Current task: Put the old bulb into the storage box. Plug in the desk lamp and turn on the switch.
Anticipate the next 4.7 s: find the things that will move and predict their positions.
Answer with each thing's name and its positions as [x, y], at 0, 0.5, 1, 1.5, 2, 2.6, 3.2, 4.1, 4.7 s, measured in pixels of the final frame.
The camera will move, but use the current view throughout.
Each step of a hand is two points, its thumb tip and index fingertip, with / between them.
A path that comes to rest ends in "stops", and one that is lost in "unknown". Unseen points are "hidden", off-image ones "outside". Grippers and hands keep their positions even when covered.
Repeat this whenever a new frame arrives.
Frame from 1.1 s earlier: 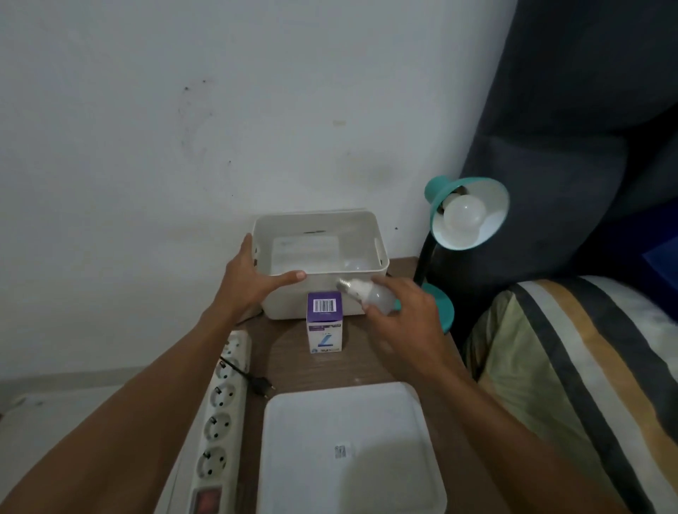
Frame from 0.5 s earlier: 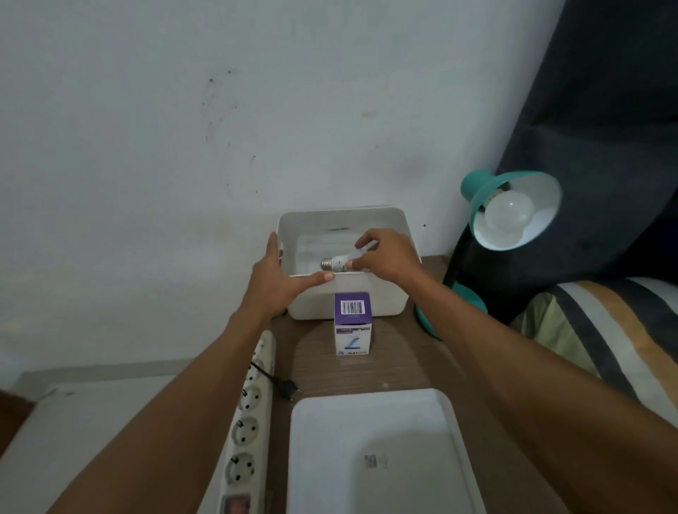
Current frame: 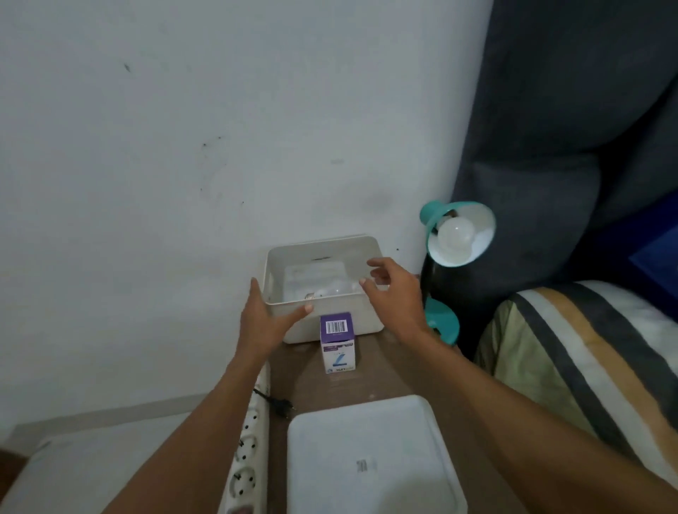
white rectangular storage box lid: [371, 462] [372, 476] [376, 468] [334, 304] [324, 264] stops
black lamp plug with cord: [281, 406] [281, 406] [281, 406] [281, 406] [281, 406] [281, 406] [278, 410] [244, 392] [246, 390]
left hand: [317, 305]/[259, 278] [361, 491]/[292, 427] outside/[294, 451] [320, 347]/[266, 308] [314, 285]/[271, 264] [303, 275]/[272, 274] [268, 454]/[248, 420] [270, 448]/[235, 394] [270, 447]/[236, 395]
right hand: [363, 279]/[370, 264] [407, 451]/[430, 414] [417, 492]/[437, 428] [375, 316]/[408, 276] [354, 267]/[379, 243] [351, 262]/[367, 241] [270, 408]/[271, 398] [242, 393]/[237, 389] [245, 390]/[240, 394]

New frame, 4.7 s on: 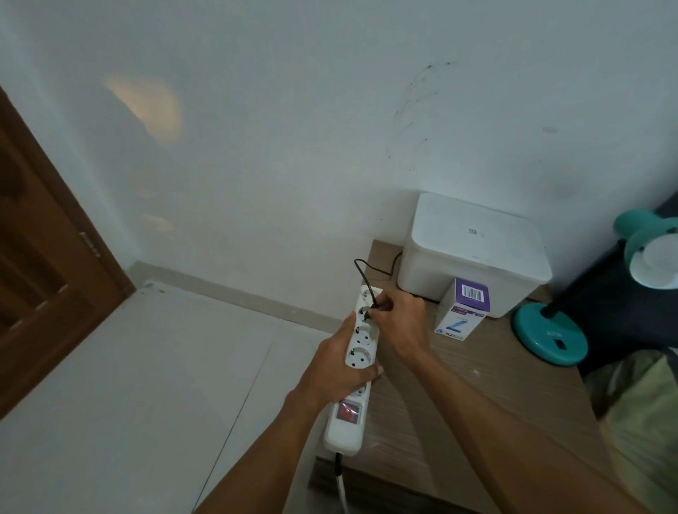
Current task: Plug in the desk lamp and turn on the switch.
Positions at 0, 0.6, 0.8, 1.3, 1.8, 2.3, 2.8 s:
left hand: [383, 368]/[364, 311] [382, 367]/[360, 312] [382, 373]/[361, 314] [537, 415]/[514, 367] [547, 365]/[534, 328] [550, 368]/[534, 331] [552, 368]/[541, 329]
right hand: [372, 311]/[374, 311] [369, 314]/[368, 312] [394, 331]/[394, 315] [565, 398]/[554, 385] [574, 362]/[565, 348] [567, 366]/[565, 345] [566, 366]/[563, 344]

